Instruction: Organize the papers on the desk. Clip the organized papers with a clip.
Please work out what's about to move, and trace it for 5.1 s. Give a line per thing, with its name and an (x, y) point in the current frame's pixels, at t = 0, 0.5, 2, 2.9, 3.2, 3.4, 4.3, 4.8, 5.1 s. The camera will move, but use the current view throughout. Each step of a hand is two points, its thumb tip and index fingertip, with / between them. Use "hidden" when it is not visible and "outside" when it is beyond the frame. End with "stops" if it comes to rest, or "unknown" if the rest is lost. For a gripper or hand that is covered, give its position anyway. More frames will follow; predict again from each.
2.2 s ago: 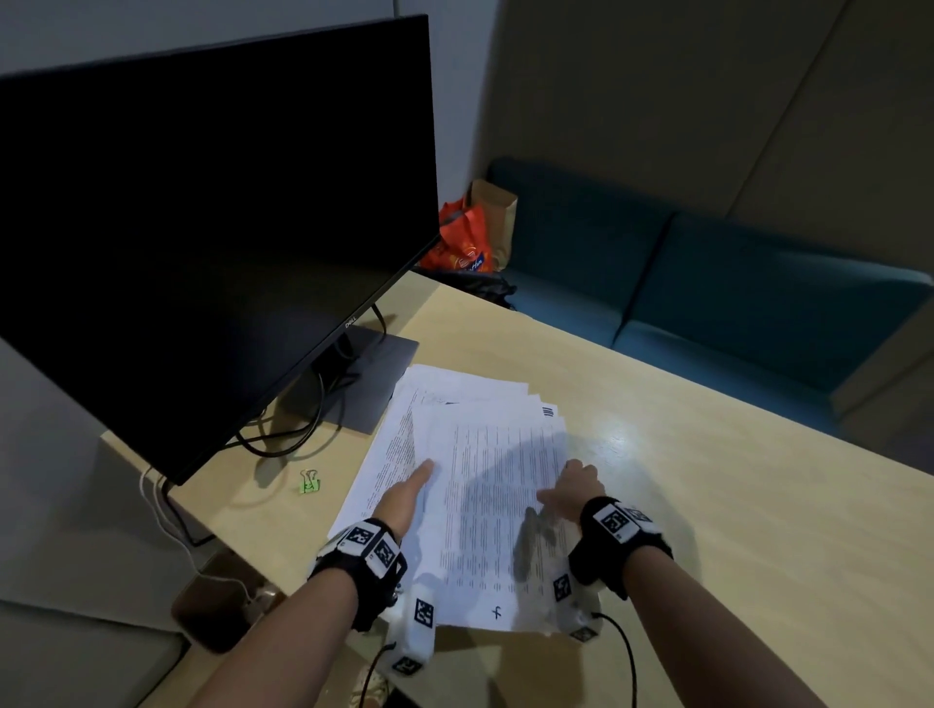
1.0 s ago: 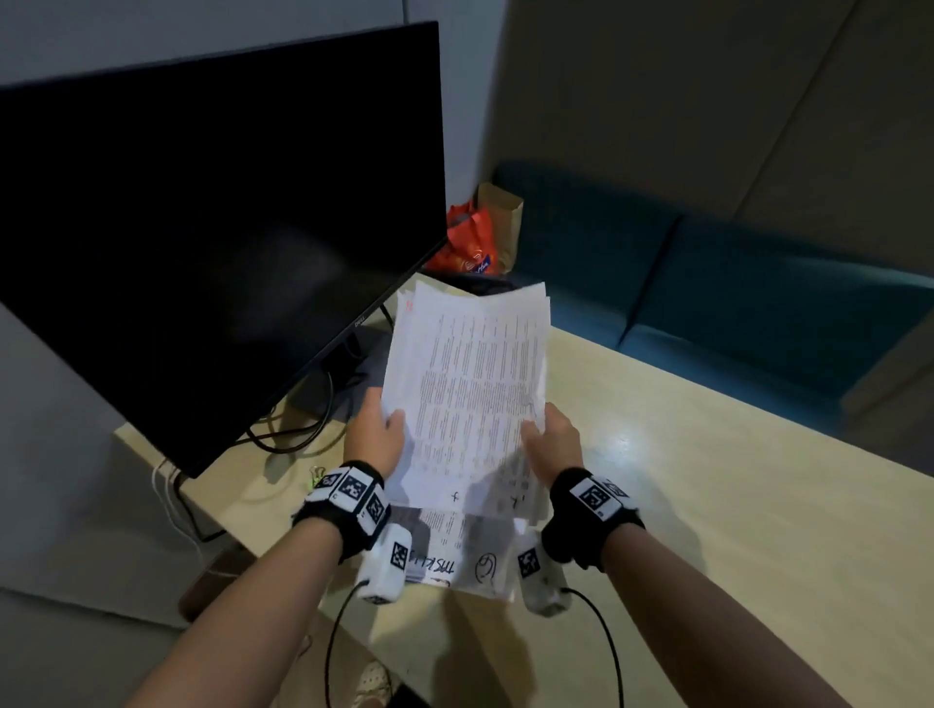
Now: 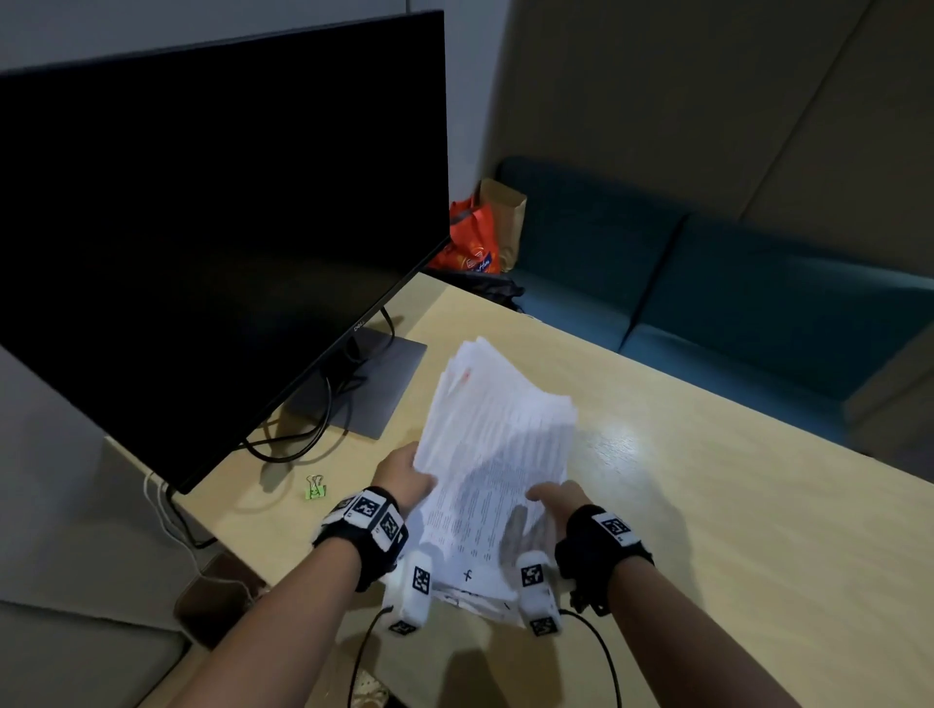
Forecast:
stack of printed white papers: (489, 470) (530, 364) (516, 408) (510, 412) (505, 442) (509, 459) (527, 517) (450, 588) (392, 607)
left hand: (427, 483)/(443, 461) (446, 411)/(433, 380) (459, 397)/(442, 360) (461, 470)/(461, 447) (466, 487)/(416, 444) (528, 442)/(539, 360) (507, 473)/(470, 443) (391, 491)/(376, 504) (318, 528)/(296, 546)
right hand: (529, 497)/(553, 494) (596, 379)/(595, 349) (589, 407)/(583, 381) (570, 475)/(562, 468) (595, 454)/(583, 446) (590, 431)/(576, 417) (610, 408)/(596, 418) (466, 460)/(453, 471) (390, 483)/(376, 481)

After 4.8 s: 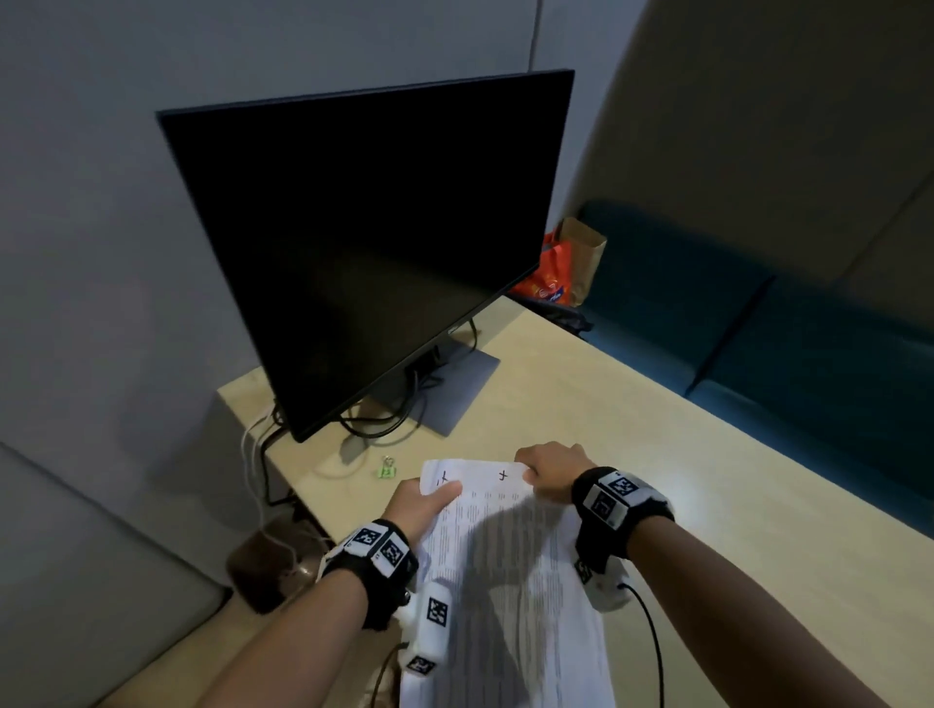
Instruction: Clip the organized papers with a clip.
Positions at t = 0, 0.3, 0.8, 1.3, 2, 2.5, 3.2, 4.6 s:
stack of printed white papers: (504, 584) (444, 592) (407, 588) (444, 556) (551, 520) (559, 515) (554, 523) (564, 512)
green binder clip: (387, 469) (387, 469) (390, 460) (485, 419) (629, 413) (625, 410) (617, 427) (611, 414)
left hand: (464, 481)/(441, 494) (390, 503)/(364, 517) (362, 515)/(347, 533) (417, 458)/(411, 480) (561, 418)/(553, 428) (558, 414)/(565, 412) (558, 424)/(549, 439) (561, 408)/(571, 411)
right hand: (535, 467)/(521, 475) (458, 476)/(444, 473) (374, 464)/(386, 455) (487, 421)/(494, 424) (636, 421)/(630, 397) (636, 421)/(641, 409) (618, 430)/(635, 424) (615, 415)/(614, 400)

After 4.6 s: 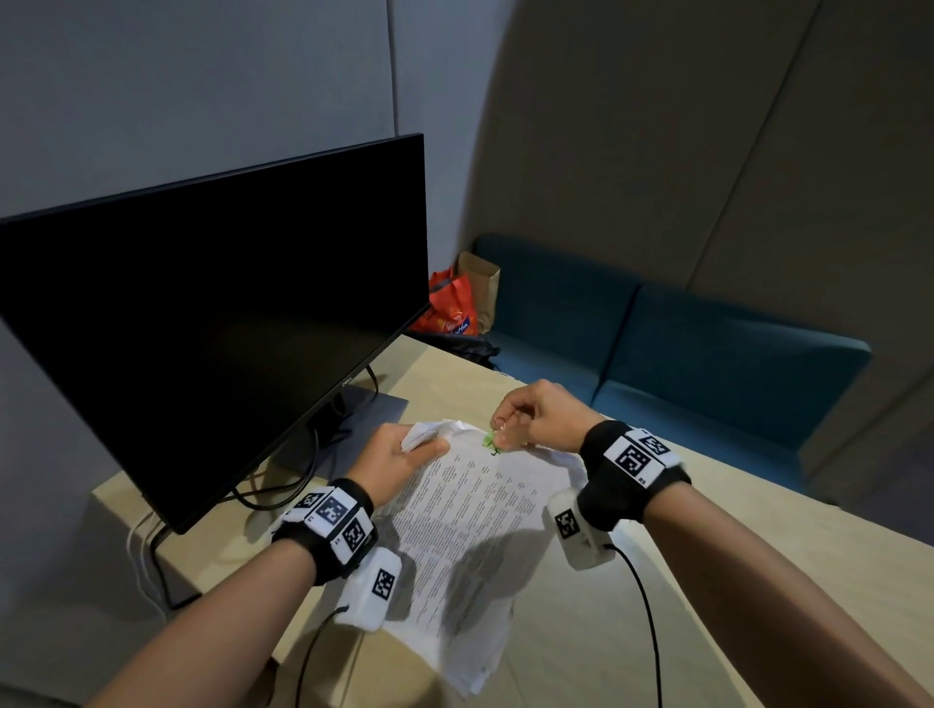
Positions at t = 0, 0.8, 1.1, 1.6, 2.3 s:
stack of printed white papers: (460, 543) (469, 472) (459, 499) (457, 465) (465, 447)
green binder clip: (490, 441) (485, 376) (477, 416) (470, 390) (485, 379)
left hand: (446, 444)/(452, 446) (413, 482)/(395, 443) (419, 532)/(398, 468) (395, 511)/(410, 441) (405, 470)/(421, 416)
right hand: (493, 441)/(492, 427) (507, 467)/(513, 468) (508, 503)/(533, 495) (500, 486)/(502, 473) (499, 479)/(506, 469)

